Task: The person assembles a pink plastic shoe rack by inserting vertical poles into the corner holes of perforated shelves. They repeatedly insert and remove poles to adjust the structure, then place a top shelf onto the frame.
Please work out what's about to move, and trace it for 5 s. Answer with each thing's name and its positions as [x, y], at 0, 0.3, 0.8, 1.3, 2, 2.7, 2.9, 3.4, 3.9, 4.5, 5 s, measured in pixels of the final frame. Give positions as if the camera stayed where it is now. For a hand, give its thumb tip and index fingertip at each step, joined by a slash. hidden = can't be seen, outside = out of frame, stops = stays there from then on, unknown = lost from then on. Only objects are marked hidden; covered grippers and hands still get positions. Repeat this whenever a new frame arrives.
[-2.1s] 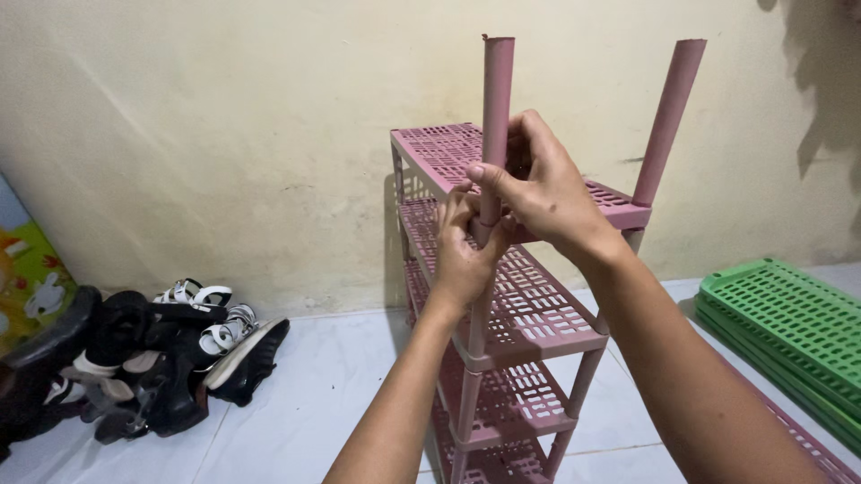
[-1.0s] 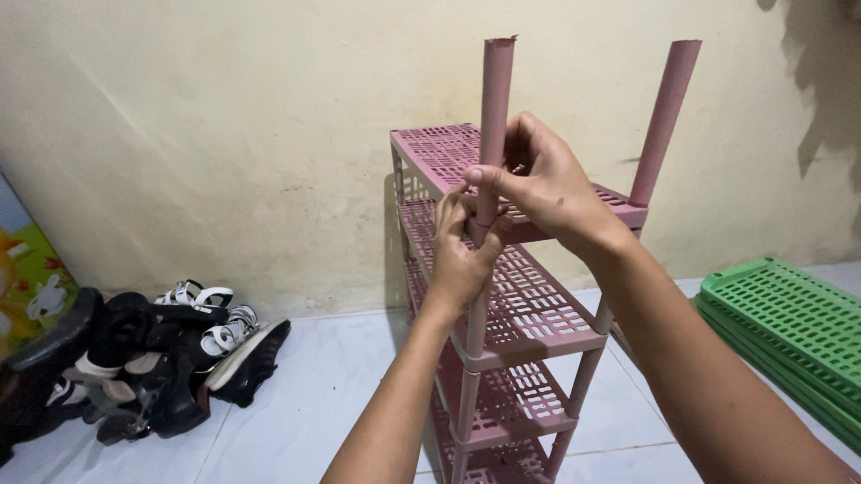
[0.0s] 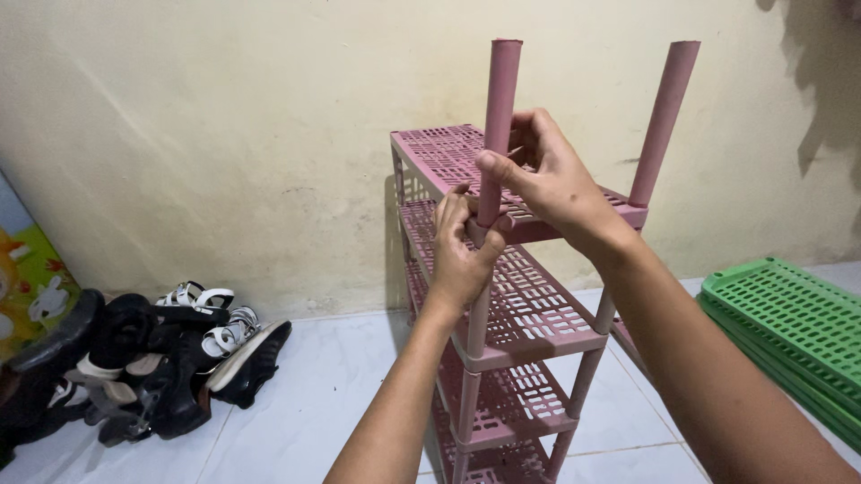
right hand: [479, 158]/[496, 126] [471, 171]/[490, 154] [488, 172]/[478, 121] [477, 167]/[496, 127] [485, 171]/[474, 139] [470, 173]/[494, 155] [466, 173]/[489, 159] [491, 171]/[470, 145] [465, 171]/[488, 138] [476, 171]/[470, 133] [494, 169]/[471, 116]

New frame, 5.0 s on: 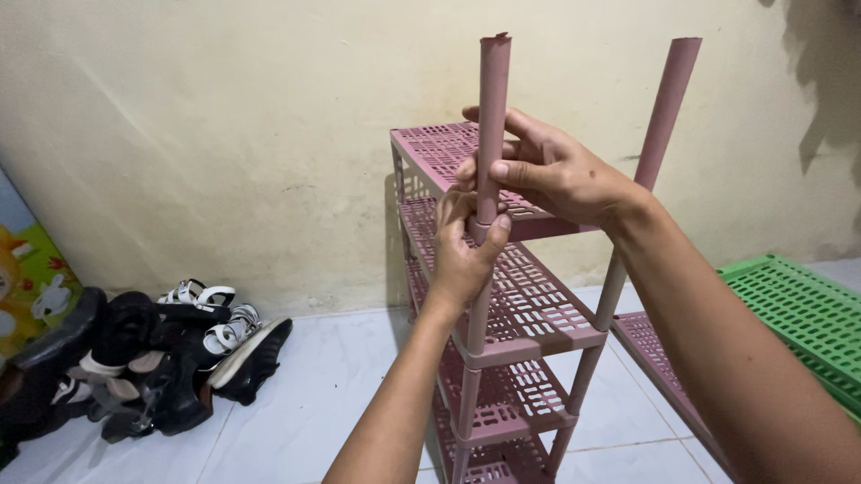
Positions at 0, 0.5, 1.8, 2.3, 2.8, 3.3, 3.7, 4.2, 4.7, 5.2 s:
pink plastic pole: [491, 130] [487, 133] [492, 132] [488, 128] [540, 92] [720, 55] outside outside outside outside
left hand: [508, 221]/[498, 211] [509, 223]/[484, 184] [510, 219]/[484, 180] [500, 222]/[491, 212] [511, 209]/[488, 190] [674, 183]/[652, 142] [848, 219]/[843, 181] outside outside outside
right hand: [493, 168]/[470, 114] [467, 179]/[486, 162] [466, 186]/[474, 174] [480, 179]/[471, 125] [522, 141]/[520, 76] [704, 106]/[700, 27] outside outside outside outside

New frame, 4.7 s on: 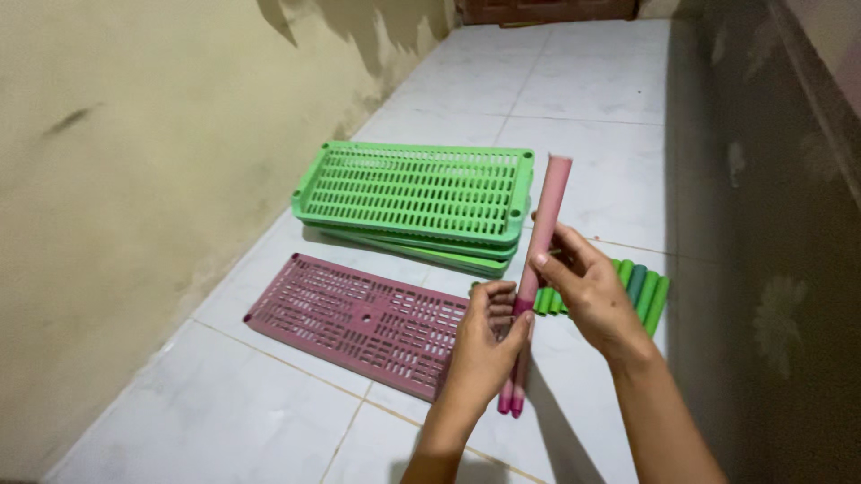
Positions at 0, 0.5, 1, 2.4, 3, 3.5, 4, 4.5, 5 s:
pink plastic pole: [542, 235] [544, 339] [530, 350] [534, 356] hidden hidden hidden hidden hidden
left hand: [528, 316]/[509, 286] [531, 382]/[526, 363] [523, 391]/[517, 364] [496, 397]/[492, 364] [339, 393]/[313, 332] unknown
right hand: [536, 256]/[536, 224] [543, 343]/[548, 325] [528, 357]/[537, 335] [538, 349]/[551, 330] [366, 279]/[368, 242] unknown

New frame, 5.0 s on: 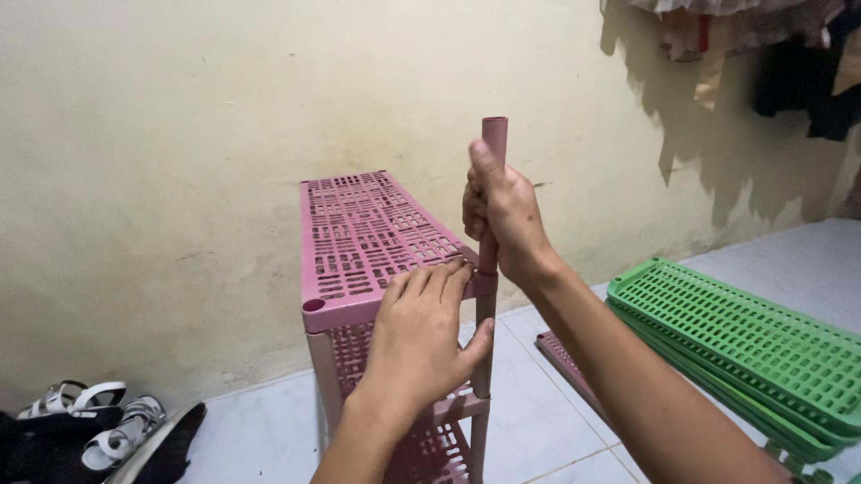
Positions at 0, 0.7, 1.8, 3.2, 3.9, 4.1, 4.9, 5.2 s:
pink plastic pole: [491, 196] [491, 191] [499, 197] [503, 187] stops
left hand: [487, 325]/[461, 268] [442, 302]/[416, 253] [437, 307]/[406, 267] [437, 305]/[402, 261] [439, 304]/[403, 263] [438, 304]/[401, 264] [441, 304]/[404, 266] [446, 306]/[408, 263]
right hand: [480, 146]/[481, 190] [469, 214]/[477, 195] [490, 219]/[484, 195] [495, 204]/[482, 183] [507, 203]/[481, 175] [494, 208]/[486, 191] [508, 209]/[485, 188] [498, 217]/[495, 206]

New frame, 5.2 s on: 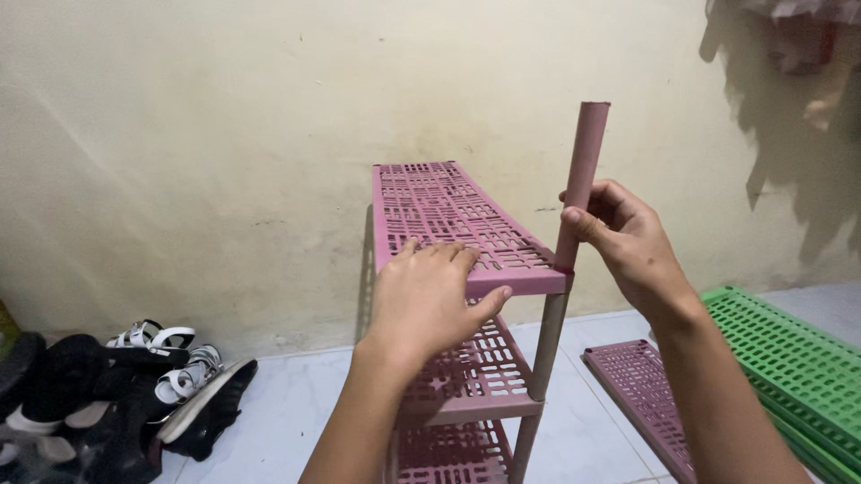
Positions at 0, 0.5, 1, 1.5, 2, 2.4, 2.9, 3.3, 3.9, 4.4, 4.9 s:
right hand: [568, 213]/[564, 202] [575, 218]/[569, 209] [585, 222]/[574, 188] [568, 222]/[563, 205] [584, 222]/[558, 189] [554, 234]/[573, 224] [581, 235]/[559, 213] [591, 231]/[569, 213] [562, 240]/[568, 240] [582, 234]/[556, 235] [549, 229]/[561, 225]

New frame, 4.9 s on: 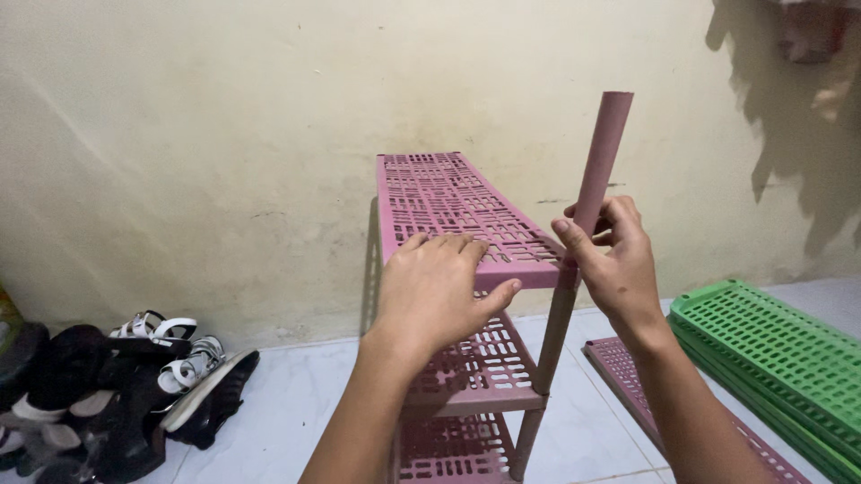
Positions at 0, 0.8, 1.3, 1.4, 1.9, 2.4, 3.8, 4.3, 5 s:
right hand: [557, 220]/[569, 217] [596, 224]/[578, 206] [565, 213]/[584, 209] [569, 213]/[583, 211] [598, 210]/[576, 192] [562, 218]/[584, 210] [572, 229]/[565, 219] [601, 226]/[572, 199] [572, 207]/[589, 206]

